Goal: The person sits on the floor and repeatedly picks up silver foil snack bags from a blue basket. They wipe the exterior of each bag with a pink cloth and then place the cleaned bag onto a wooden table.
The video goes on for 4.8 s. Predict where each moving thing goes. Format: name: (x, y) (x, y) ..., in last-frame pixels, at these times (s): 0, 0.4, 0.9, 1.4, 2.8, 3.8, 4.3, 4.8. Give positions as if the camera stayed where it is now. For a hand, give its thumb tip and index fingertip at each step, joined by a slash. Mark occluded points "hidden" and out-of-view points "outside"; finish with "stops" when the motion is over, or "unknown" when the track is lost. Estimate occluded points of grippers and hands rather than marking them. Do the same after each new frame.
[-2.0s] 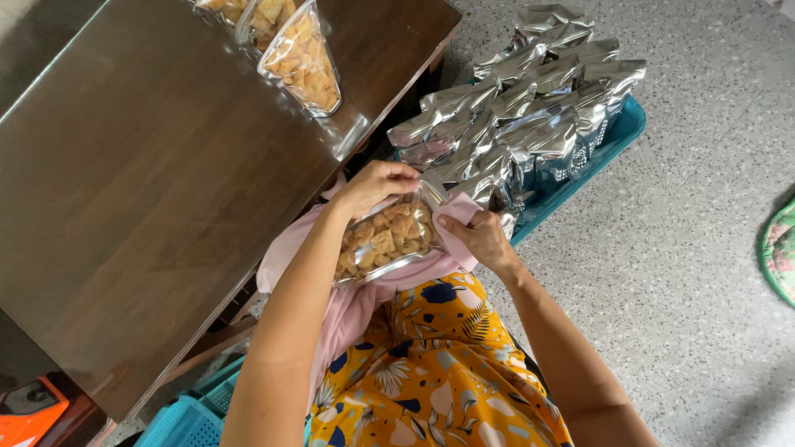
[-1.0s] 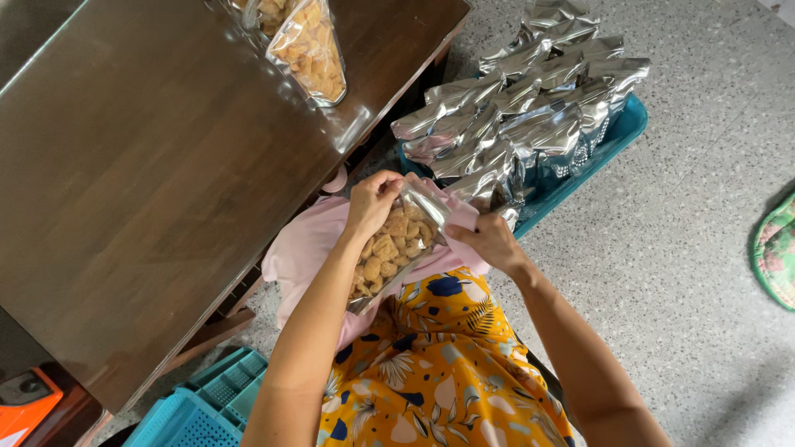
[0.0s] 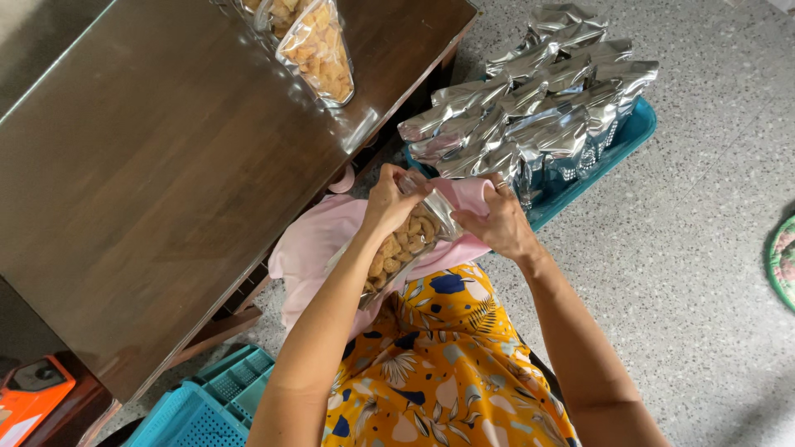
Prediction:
clear-front foil snack bag: (400, 245) (403, 245) (400, 249) (402, 247) (406, 242) outside outside outside
pink cloth: (348, 261) (349, 261) (342, 259) (337, 260) (375, 242) (375, 242) (375, 242) (360, 247)
left hand: (432, 187)/(403, 177) (432, 183)/(404, 178) (428, 193)/(408, 178) (413, 185)/(417, 181) (409, 170)/(406, 172) outside unknown
right hand: (461, 214)/(466, 203) (468, 217)/(471, 201) (438, 213)/(449, 195) (431, 194)/(437, 188) (490, 213)/(503, 203) outside outside (535, 204)/(525, 187)

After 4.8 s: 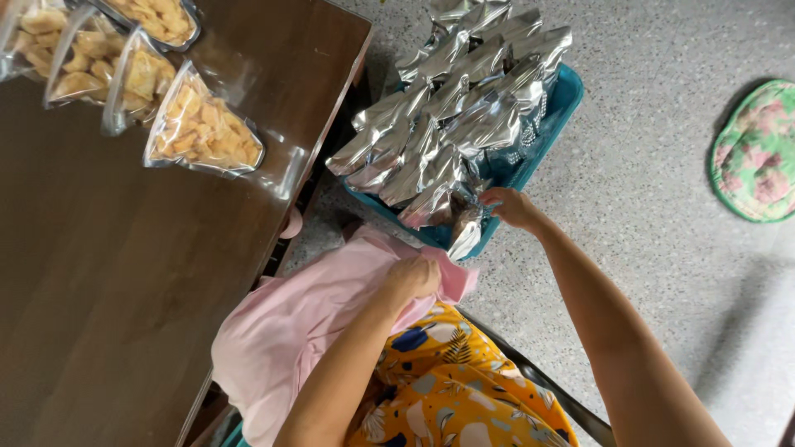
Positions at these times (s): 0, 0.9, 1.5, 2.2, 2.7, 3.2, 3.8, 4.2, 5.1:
clear-front foil snack bag: (466, 227) (378, 184) (306, 269) (309, 279) (315, 283) (320, 259) (330, 272) (332, 256) (337, 304)
pink cloth: (325, 317) (294, 337) (336, 304) (370, 307) (390, 285) (320, 324) (344, 317) (327, 309) (357, 324)
left hand: (434, 283)/(433, 274) (342, 228)/(358, 216) (246, 305)/(266, 289) (252, 308)/(270, 294) (259, 316)/(277, 300) (300, 316)/(291, 295) (295, 309)/(301, 296) (314, 314)/(320, 302) (325, 348)/(323, 357)
right hand: (493, 213)/(478, 198) (400, 274)/(386, 271) (433, 252)/(445, 253) (531, 180)/(486, 181) (565, 171)/(544, 173) (326, 345)/(314, 311) (414, 191)/(402, 191) (324, 315)/(324, 302) (431, 301)/(410, 280)

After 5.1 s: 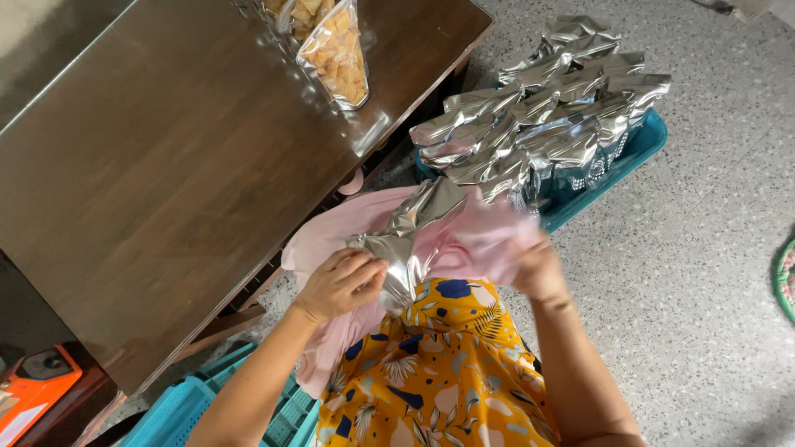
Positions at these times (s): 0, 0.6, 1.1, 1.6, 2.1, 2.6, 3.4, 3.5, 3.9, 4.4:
pink cloth: (429, 248) (377, 262) (424, 264) (376, 285) (376, 285) (376, 285) (431, 258) (428, 259) (397, 273) (382, 284)
left hand: (383, 273)/(380, 279) (378, 272)/(377, 272) (426, 206)/(446, 206) (423, 187)/(423, 183) (414, 178)/(412, 176) (416, 179)/(419, 174) (458, 189)/(430, 175) (456, 191)/(429, 176) (446, 197)/(431, 172) (424, 184)/(424, 173)
right hand: (496, 252)/(479, 233) (443, 192)/(440, 200) (507, 227)/(493, 216) (442, 203)/(453, 204) (462, 237)/(464, 236) (431, 194)/(437, 191) (579, 208)/(557, 203) (549, 205)/(535, 200) (467, 223)/(472, 205) (440, 196)/(447, 185)

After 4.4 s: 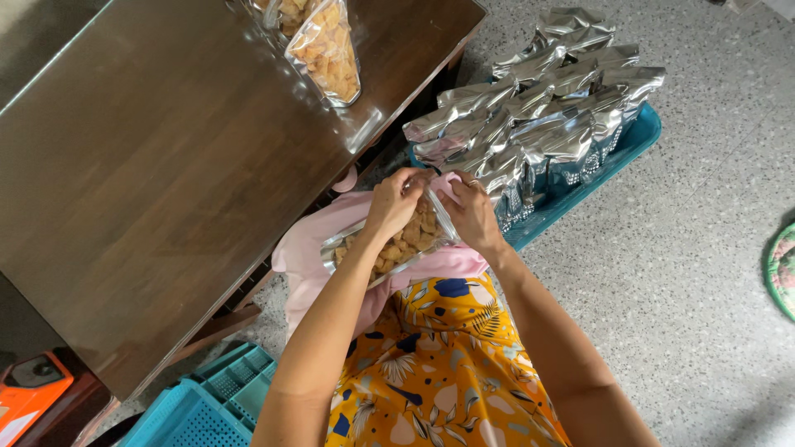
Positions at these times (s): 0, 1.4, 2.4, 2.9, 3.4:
left hand: (421, 181)/(420, 170) (420, 174)/(419, 174) (422, 170)/(418, 176) (437, 190)/(438, 182) (418, 185)/(419, 179)
right hand: (437, 193)/(444, 183) (437, 198)/(444, 192) (459, 229)/(465, 225) (477, 217)/(479, 220) (481, 206)/(478, 201)

